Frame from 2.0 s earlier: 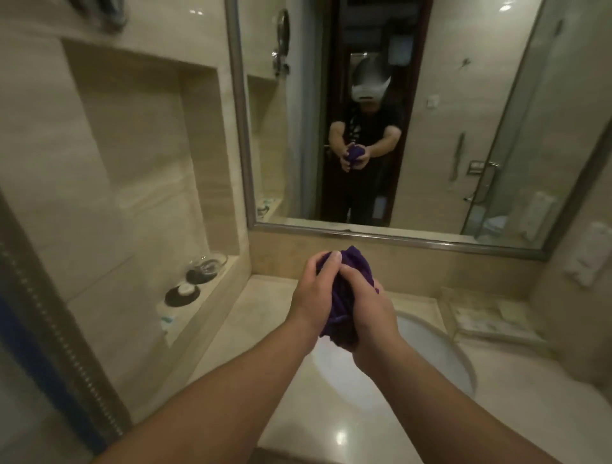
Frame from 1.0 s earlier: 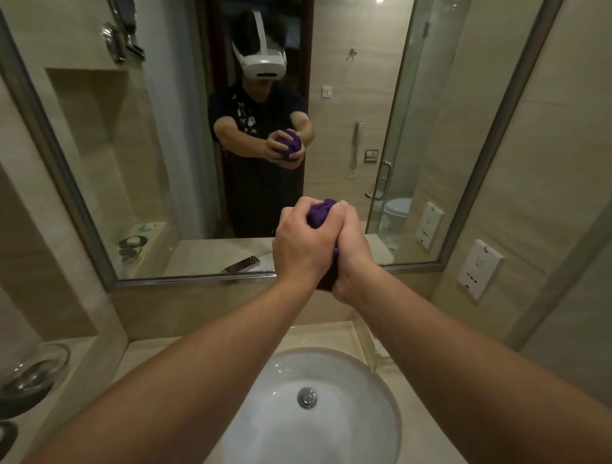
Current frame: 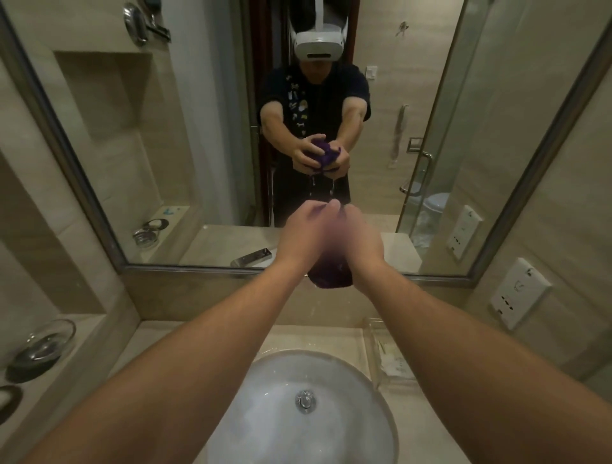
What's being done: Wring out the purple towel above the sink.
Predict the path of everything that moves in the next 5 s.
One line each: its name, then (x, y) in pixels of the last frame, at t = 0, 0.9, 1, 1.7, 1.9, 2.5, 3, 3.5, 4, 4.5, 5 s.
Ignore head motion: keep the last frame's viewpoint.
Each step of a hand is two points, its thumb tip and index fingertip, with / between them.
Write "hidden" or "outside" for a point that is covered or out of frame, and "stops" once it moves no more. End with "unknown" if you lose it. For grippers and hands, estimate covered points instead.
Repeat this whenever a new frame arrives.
purple towel: (332, 263) (338, 269) (336, 299) (322, 290) (327, 296) (323, 299) (312, 296) (318, 312) (317, 286) (319, 251) (339, 196)
left hand: (331, 198)/(337, 209) (327, 215)/(346, 239) (329, 228)/(343, 252) (313, 253)/(332, 271) (330, 239)/(342, 256) (314, 246)/(323, 264) (311, 244)/(324, 252) (310, 260)/(319, 277) (316, 240)/(320, 237) (325, 98)/(333, 97) (346, 236)/(352, 200)
right hand: (346, 206)/(328, 230) (349, 216)/(339, 238) (351, 232)/(339, 249) (332, 250)/(325, 249) (336, 233)/(316, 248) (342, 248)/(330, 271) (304, 232)/(298, 244) (332, 263)/(319, 281) (336, 235)/(322, 261) (321, 157)/(334, 165) (329, 75)/(357, 67)

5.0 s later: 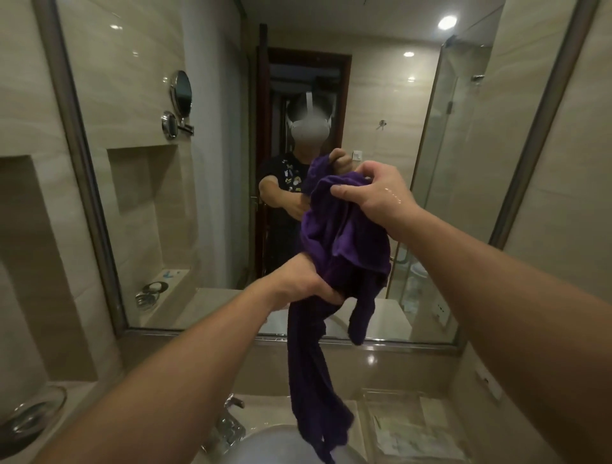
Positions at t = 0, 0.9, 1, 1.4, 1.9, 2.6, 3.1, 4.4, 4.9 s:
purple towel: (335, 273) (368, 244) (371, 241) (350, 231) (285, 227) (293, 215) (290, 206) (324, 234) (337, 233)
left hand: (340, 305)/(344, 274) (311, 313)/(317, 292) (308, 300)/(320, 270) (299, 205)/(301, 190) (320, 150)/(337, 126) (294, 111)/(310, 91) (316, 101)/(330, 91) (310, 217)/(319, 197) (329, 193)/(344, 183)
right hand: (327, 188)/(347, 185) (414, 114)/(414, 140) (429, 115)/(431, 145) (447, 193)/(443, 195) (331, 223)/(347, 185) (318, 269)/(315, 257) (242, 299)/(251, 275) (339, 226)/(327, 190) (327, 174)/(333, 172)

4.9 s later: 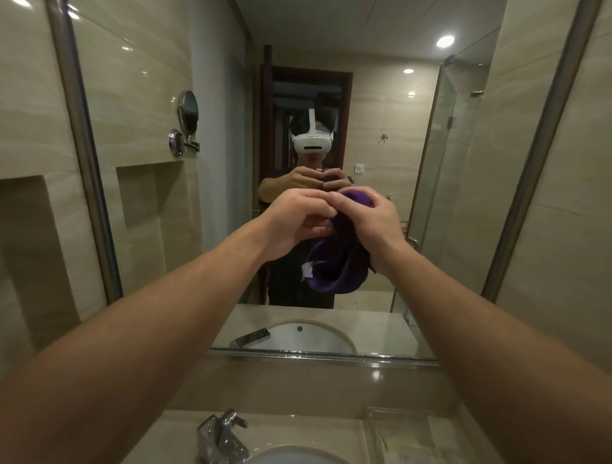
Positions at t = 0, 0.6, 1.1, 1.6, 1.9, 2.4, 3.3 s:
purple towel: (341, 251) (329, 269) (342, 293) (322, 349) (321, 324) (308, 304) (310, 296)
left hand: (334, 211)/(348, 202) (315, 248)/(356, 276) (342, 266)/(334, 271) (340, 325)/(331, 326) (325, 300)/(315, 298) (266, 283)/(283, 293) (305, 291)/(324, 294)
right hand: (331, 193)/(337, 190) (316, 228)/(314, 217) (349, 260)/(330, 279) (313, 313)/(307, 324) (319, 287)/(307, 305) (328, 277)/(333, 279) (308, 256)/(313, 261)

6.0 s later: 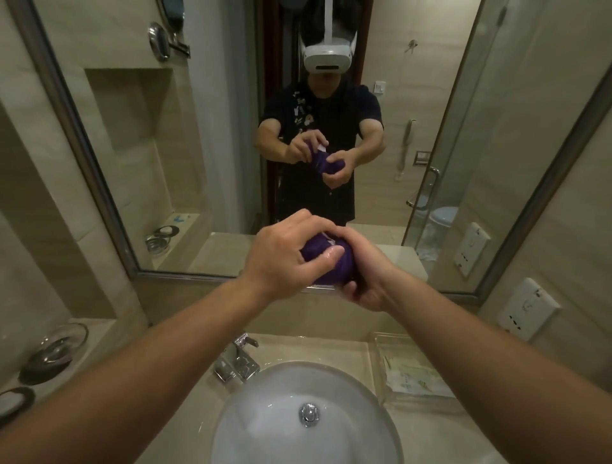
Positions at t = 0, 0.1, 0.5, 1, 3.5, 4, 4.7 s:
purple towel: (331, 262) (327, 258) (342, 265) (340, 254) (314, 254) (304, 293) (297, 293)
left hand: (338, 246)/(335, 231) (309, 223)/(308, 211) (304, 259)/(358, 289) (314, 220)/(350, 226) (305, 236)/(299, 229) (274, 278)/(288, 290) (290, 184)/(308, 197)

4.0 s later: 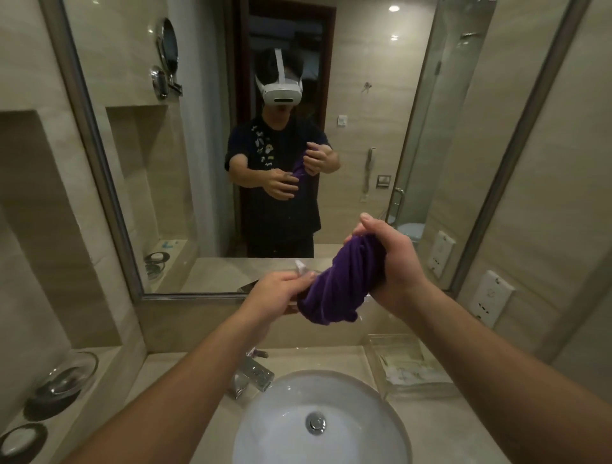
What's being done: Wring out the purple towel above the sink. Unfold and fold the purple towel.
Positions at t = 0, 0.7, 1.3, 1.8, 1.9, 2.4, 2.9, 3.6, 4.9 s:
purple towel: (342, 280) (344, 276) (329, 237) (369, 190) (393, 180) (390, 184) (293, 260) (287, 267) (209, 296)
left hand: (311, 274)/(322, 284) (333, 196)/(343, 206) (308, 153)/(322, 164) (305, 264)/(309, 246) (287, 249)/(292, 243) (261, 153)/(276, 138) (288, 103)/(310, 101) (265, 142)/(280, 144) (10, 128)/(30, 111)
right hand: (356, 219)/(352, 239) (350, 242)/(358, 241) (349, 177)/(341, 190) (354, 76)/(350, 93) (369, 69)/(366, 83) (380, 137)/(380, 149) (316, 128)/(302, 142) (299, 149)/(288, 139) (218, 157)/(229, 185)

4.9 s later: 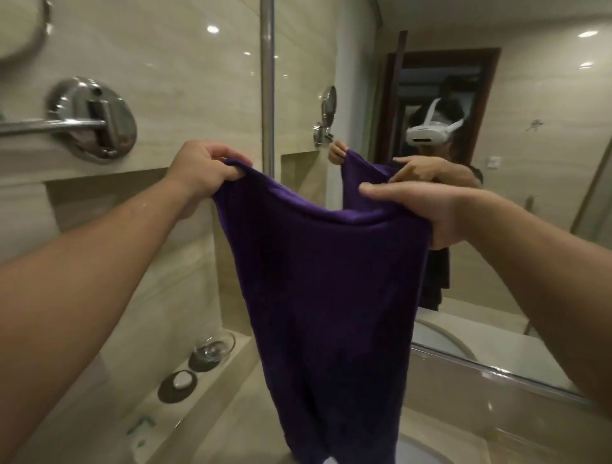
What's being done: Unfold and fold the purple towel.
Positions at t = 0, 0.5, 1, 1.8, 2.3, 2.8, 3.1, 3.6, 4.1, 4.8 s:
purple towel: (330, 316) (307, 373) (250, 395) (173, 304) outside outside outside outside outside outside
left hand: (239, 175)/(251, 165) (198, 235)/(203, 220) (78, 304)/(45, 308) outside outside outside outside outside outside outside
right hand: (360, 202)/(364, 225) (349, 257)/(351, 266) (296, 234)/(312, 233) (280, 126)/(278, 114) (368, 289)/(360, 289) (392, 432)/(389, 442) (388, 461)/outside (362, 443)/(358, 457) (312, 415)/(306, 425) (271, 401)/(264, 408)

